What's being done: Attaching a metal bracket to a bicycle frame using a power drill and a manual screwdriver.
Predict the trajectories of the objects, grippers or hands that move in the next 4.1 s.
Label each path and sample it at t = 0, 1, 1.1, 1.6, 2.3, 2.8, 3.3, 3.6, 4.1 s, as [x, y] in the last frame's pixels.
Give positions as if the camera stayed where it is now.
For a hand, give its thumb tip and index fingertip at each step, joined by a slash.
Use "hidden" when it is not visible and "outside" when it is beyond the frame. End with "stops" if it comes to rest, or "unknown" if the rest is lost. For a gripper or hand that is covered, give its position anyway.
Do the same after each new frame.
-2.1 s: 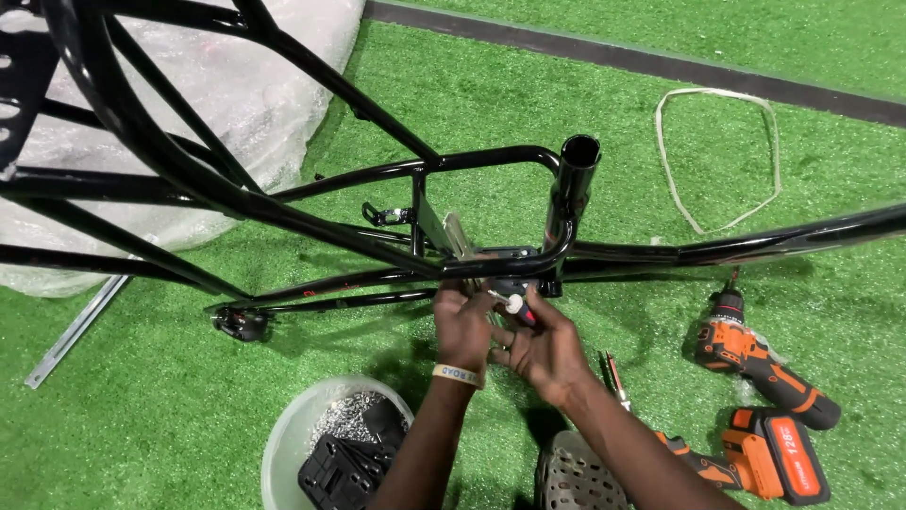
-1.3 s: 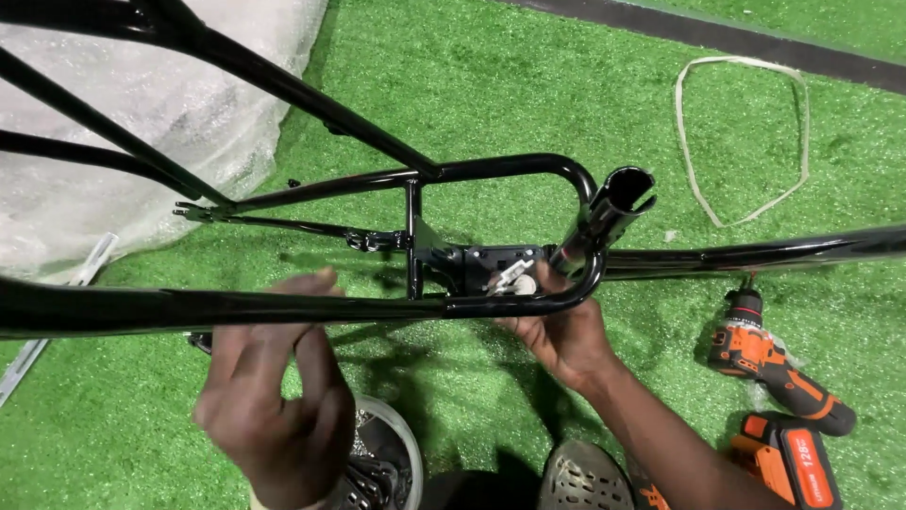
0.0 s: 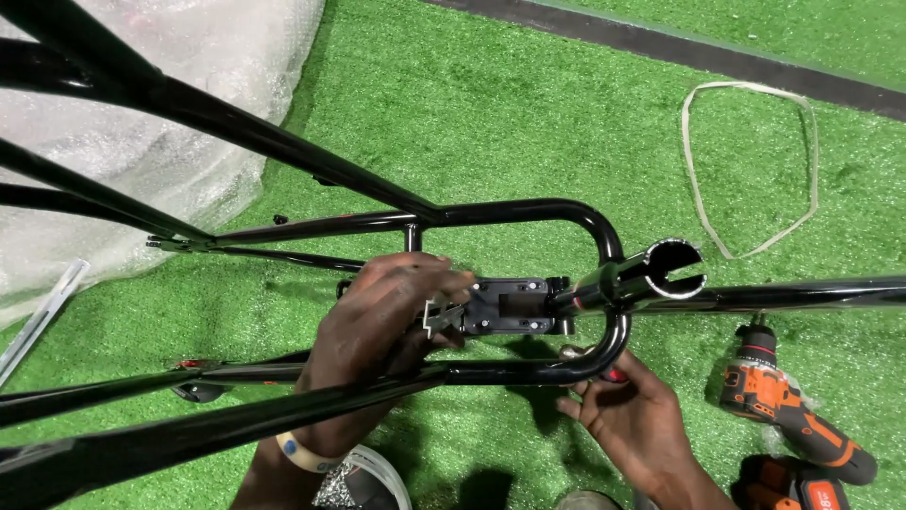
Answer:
silver slotted metal bracket: [444, 317] [444, 304] [444, 303] [447, 309] [447, 310] [446, 307] [456, 322] [468, 339] [442, 297]
stubby blue and red screwdriver: [600, 367] [611, 363] [612, 362] [611, 357] [612, 357] [608, 369] [575, 447] [581, 455] [595, 473]
left hand: [443, 327]/[464, 279] [441, 313]/[456, 282] [438, 315]/[457, 284] [437, 321]/[462, 293] [453, 314]/[466, 287] [454, 311]/[462, 285] [469, 322]/[441, 239] [472, 345]/[466, 257] [455, 339]/[455, 262]
right hand: [617, 355]/[610, 364] [628, 351]/[623, 347] [628, 352]/[624, 344] [626, 349]/[621, 346] [634, 351]/[629, 344] [607, 357]/[588, 359] [528, 415]/[540, 396] [504, 361]/[498, 329] [461, 321]/[459, 290]

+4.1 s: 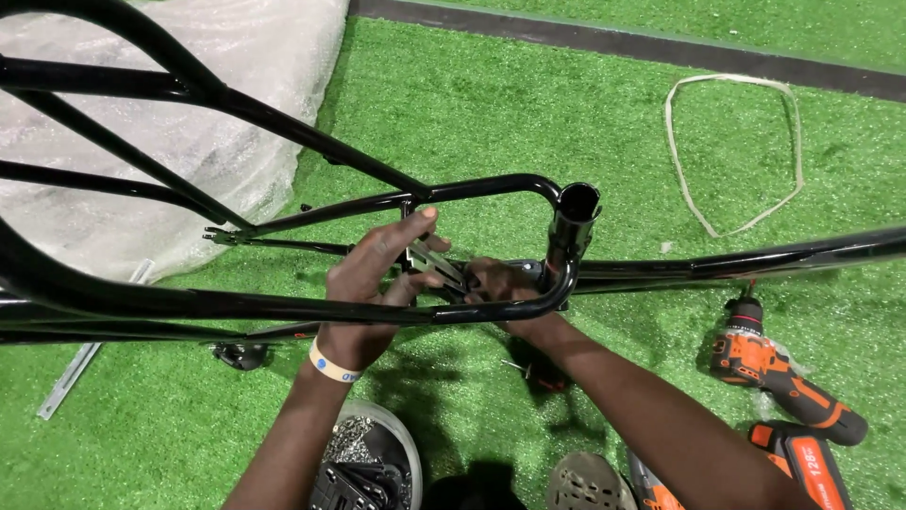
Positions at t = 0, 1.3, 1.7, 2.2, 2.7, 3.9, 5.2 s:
silver slotted metal bracket: [437, 266] [443, 264] [439, 253] [428, 245] [424, 241] [419, 244] [416, 245]
stubby blue and red screwdriver: [538, 373] [543, 373] [520, 296] [491, 223] [475, 224] [460, 238] [460, 219]
left hand: [433, 279]/[429, 219] [417, 268]/[426, 223] [411, 256]/[419, 223] [419, 249]/[414, 220] [416, 248]/[413, 217] [413, 251]/[407, 223] [410, 247]/[405, 212]
right hand: [462, 298]/[461, 272] [542, 392]/[544, 362] [532, 326]/[522, 307] [486, 263]/[487, 254] [478, 267]/[481, 252] [488, 247]/[489, 267] [461, 250]/[478, 238]

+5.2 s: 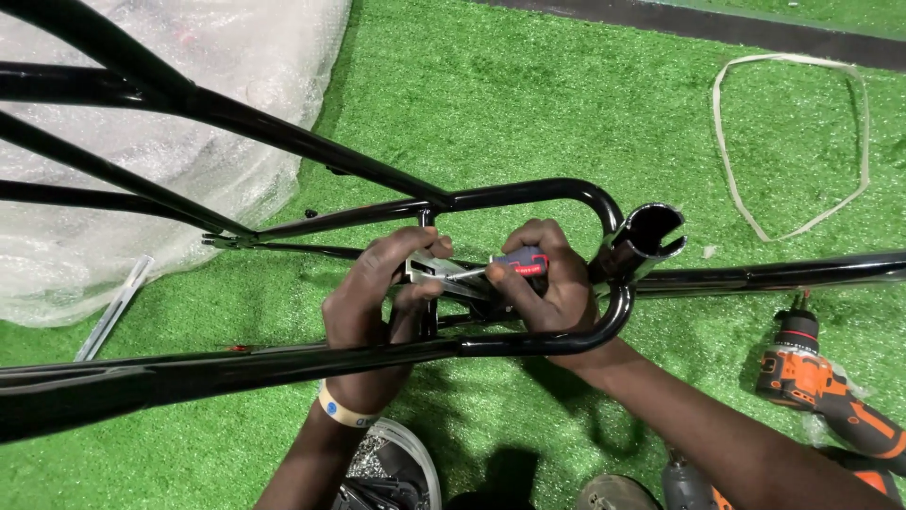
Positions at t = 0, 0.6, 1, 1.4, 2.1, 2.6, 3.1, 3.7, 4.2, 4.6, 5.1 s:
silver slotted metal bracket: [444, 275] [449, 272] [447, 271] [450, 272] [448, 274] [447, 273] [443, 275] [439, 274] [446, 276] [445, 271] [462, 286]
stubby blue and red screwdriver: [514, 265] [515, 279] [521, 276] [513, 281] [512, 284] [519, 274] [512, 289] [509, 287] [507, 289] [525, 326] [599, 419]
small scrap of bubble wrap: [815, 424] [815, 424] [815, 424] [815, 424] [815, 424] [815, 424] [815, 424] [815, 424] [815, 424] [815, 424] [761, 445]
right hand: [492, 269]/[509, 252] [502, 287]/[507, 269] [502, 266]/[510, 270] [496, 288]/[500, 270] [496, 294]/[504, 275] [513, 270]/[513, 273] [493, 287]/[509, 277] [505, 291]/[506, 276] [506, 274]/[513, 287] [538, 312]/[523, 317] [754, 422]/[797, 364]

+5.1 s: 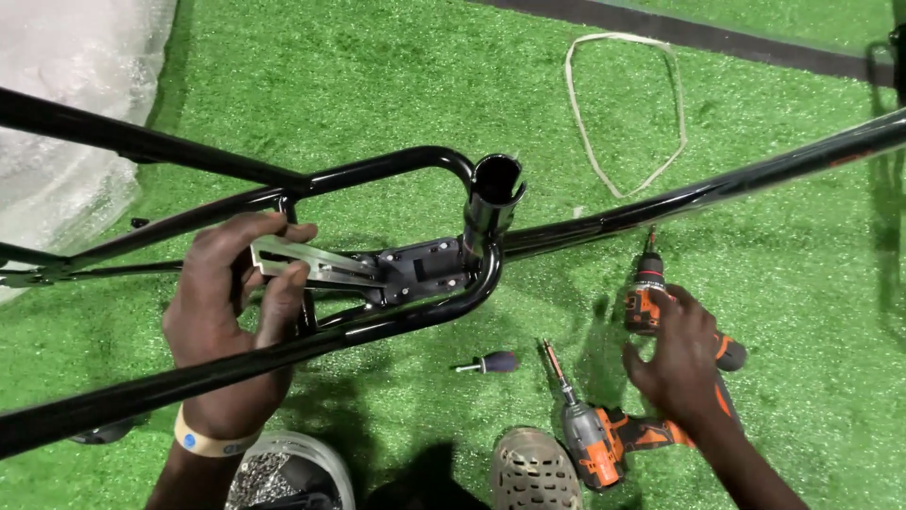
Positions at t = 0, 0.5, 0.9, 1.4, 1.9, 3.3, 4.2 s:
silver slotted metal bracket: [314, 265] [304, 269] [298, 265] [297, 256] [301, 254] [303, 254] [294, 257]
orange cordless drill with red-ringed chuck: [660, 312] [648, 322] [579, 348] [511, 286] [513, 272] [516, 270] [498, 257]
small scrap of bubble wrap: [586, 380] [561, 410] [547, 427] [497, 390] [495, 389] hidden [497, 314]
right hand: [621, 351]/[646, 296] [656, 342]/[678, 309] [571, 391]/[559, 364] [510, 338]/[492, 316] [513, 336]/[493, 305] [502, 308]/[510, 291] [489, 285]/[505, 269]

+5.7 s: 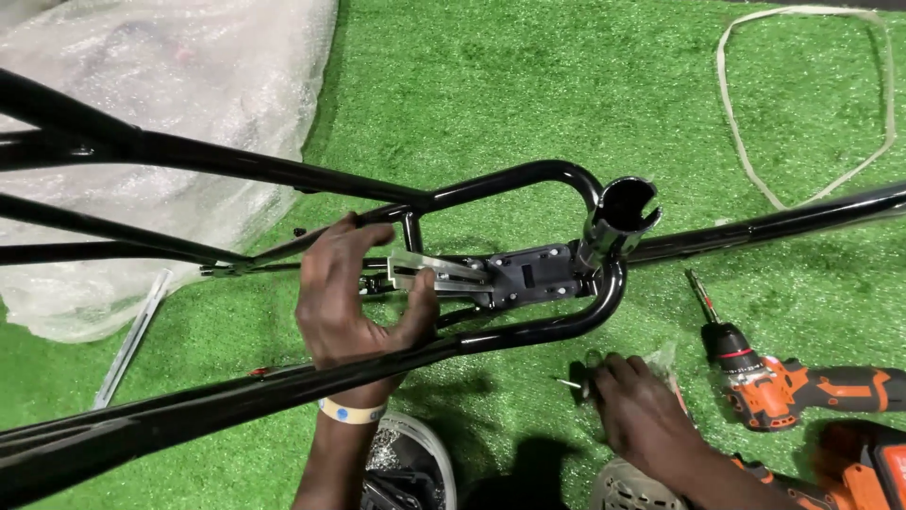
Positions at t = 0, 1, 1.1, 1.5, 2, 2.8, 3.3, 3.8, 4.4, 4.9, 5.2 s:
stubby blue and red screwdriver: [587, 388] [520, 266] [517, 267] [511, 283] [499, 286] [509, 281] [513, 274] [509, 271] [499, 273] [506, 271] [504, 260]
left hand: [424, 267]/[387, 231] [426, 269]/[409, 221] [426, 268]/[410, 223] [429, 272]/[406, 224] [428, 280]/[409, 240] [427, 284]/[417, 247] [422, 286]/[426, 250] [426, 278]/[428, 242] [426, 283]/[424, 248] [424, 285]/[423, 250] [431, 278]/[427, 246]
right hand: [602, 410]/[590, 390] [503, 284]/[482, 268] [503, 281]/[481, 272] [498, 271]/[487, 271] [497, 289]/[488, 272] [487, 290]/[484, 261] [488, 278]/[486, 271] [502, 273]/[500, 256] [477, 278]/[486, 262] [477, 274]/[498, 256] [491, 250]/[502, 257]

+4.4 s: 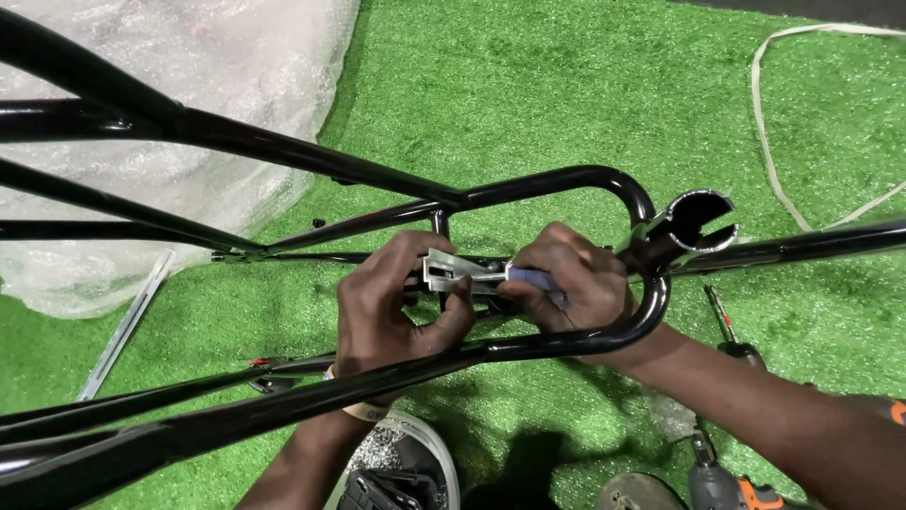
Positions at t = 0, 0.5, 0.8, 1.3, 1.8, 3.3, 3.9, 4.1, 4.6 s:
silver slotted metal bracket: [460, 273] [461, 270] [462, 268] [466, 266] [458, 269] [459, 269] [463, 259] [453, 258] [432, 254]
stubby blue and red screwdriver: [525, 276] [533, 274] [530, 262] [536, 271] [524, 275] [533, 266] [538, 258] [530, 257] [513, 247]
left hand: [454, 284]/[455, 247] [453, 287]/[455, 250] [460, 280]/[459, 245] [463, 279]/[461, 245] [450, 278]/[452, 246] [495, 309]/[510, 265] [525, 328]/[514, 266] [514, 353]/[508, 295] [475, 395]/[477, 349]
right hand: [502, 280]/[511, 264] [503, 276]/[524, 258] [517, 252]/[526, 259] [521, 274]/[518, 257] [515, 282]/[509, 261] [527, 268]/[522, 258] [526, 258]/[534, 255] [525, 251]/[534, 250] [502, 240]/[516, 235]

